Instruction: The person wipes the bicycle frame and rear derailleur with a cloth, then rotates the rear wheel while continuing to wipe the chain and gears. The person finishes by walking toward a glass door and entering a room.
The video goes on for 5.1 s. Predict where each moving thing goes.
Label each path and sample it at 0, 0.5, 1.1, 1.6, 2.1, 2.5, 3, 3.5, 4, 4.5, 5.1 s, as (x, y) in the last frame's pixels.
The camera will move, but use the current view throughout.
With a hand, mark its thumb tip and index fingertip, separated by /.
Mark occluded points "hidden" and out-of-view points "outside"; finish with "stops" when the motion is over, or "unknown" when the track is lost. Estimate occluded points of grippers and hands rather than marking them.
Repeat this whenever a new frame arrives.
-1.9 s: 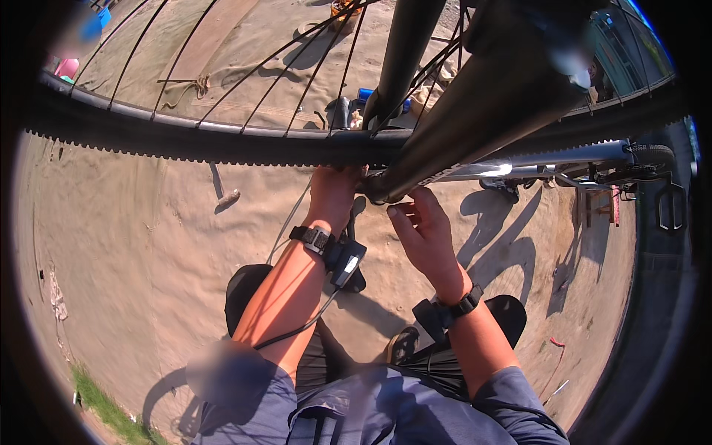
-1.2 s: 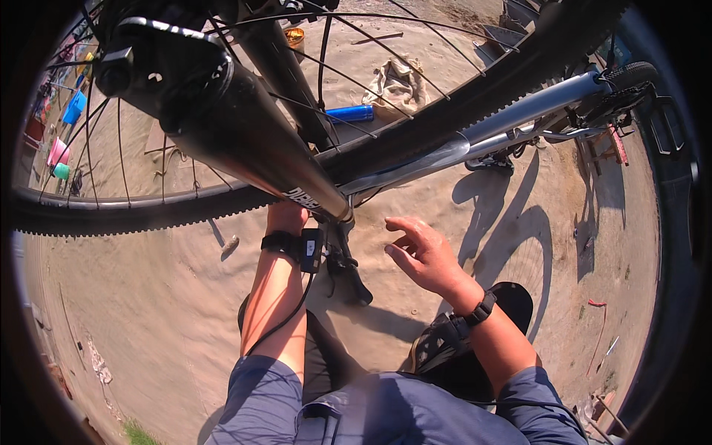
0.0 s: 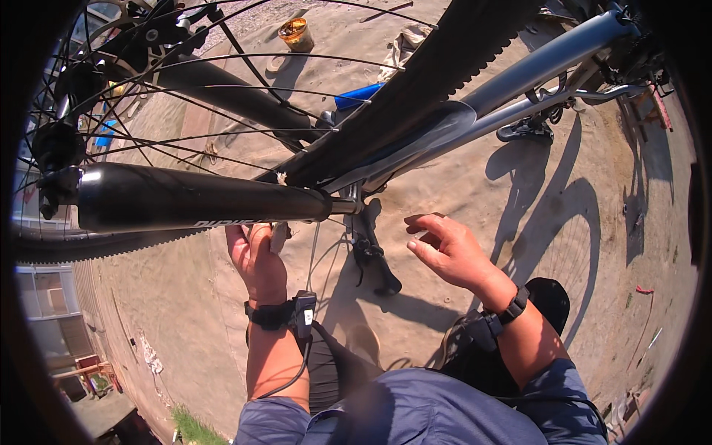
small off-white cloth: (278, 235) (262, 169) (281, 238) (303, 251) (314, 247) (321, 243) (326, 281) outside (136, 428) (64, 284) hidden
left hand: (259, 223)/(254, 207) (255, 180)/(242, 159) (276, 233)/(271, 215) (299, 242)/(295, 207) (311, 235)/(312, 206) (312, 229)/(313, 209) (328, 267)/(324, 252) outside outside (148, 431)/(159, 429) (109, 379)/(117, 379)
right hand: (410, 245)/(408, 223) (405, 246)/(402, 220) (407, 244)/(405, 219) (411, 243)/(408, 222) (404, 247)/(402, 225) (397, 255)/(392, 231) (385, 326)/(392, 283) outside outside/(154, 429) (64, 295)/(71, 292) (67, 242)/(74, 243)

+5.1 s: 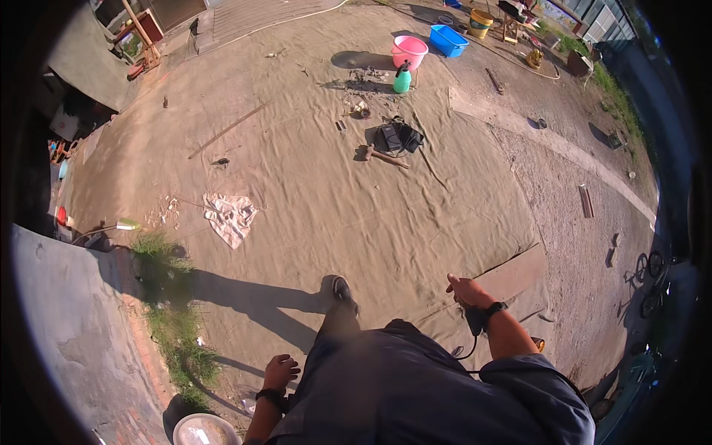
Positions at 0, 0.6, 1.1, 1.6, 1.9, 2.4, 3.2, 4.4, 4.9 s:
left hand: (290, 360)/(289, 356) (238, 192)/(239, 198) (224, 101)/(224, 108) (213, 56)/(213, 62) (213, 45)/(213, 50) (218, 10)/(217, 13) outside outside outside
right hand: (448, 277)/(447, 294) (411, 152)/(409, 156) (339, 55)/(340, 57) (309, 24)/(311, 27) outside/(279, 2) outside/(290, 2) outside outside outside

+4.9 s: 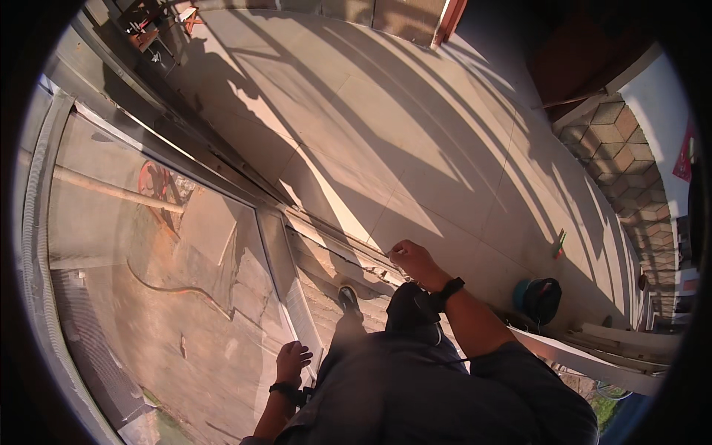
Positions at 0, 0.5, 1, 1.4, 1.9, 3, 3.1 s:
small off-white cloth: hidden (442, 196) hidden hidden hidden outside outside
left hand: (297, 342)/(299, 342) (301, 260)/(301, 264) (305, 168)/(305, 179) (289, 103)/(288, 114) (259, 47)/(260, 55) (210, 10)/(212, 14) (210, 9)/(212, 13)
right hand: (390, 255)/(394, 253) (439, 189)/(437, 185) (448, 99)/(448, 104) (424, 59)/(427, 65) (397, 16)/(400, 21) outside outside

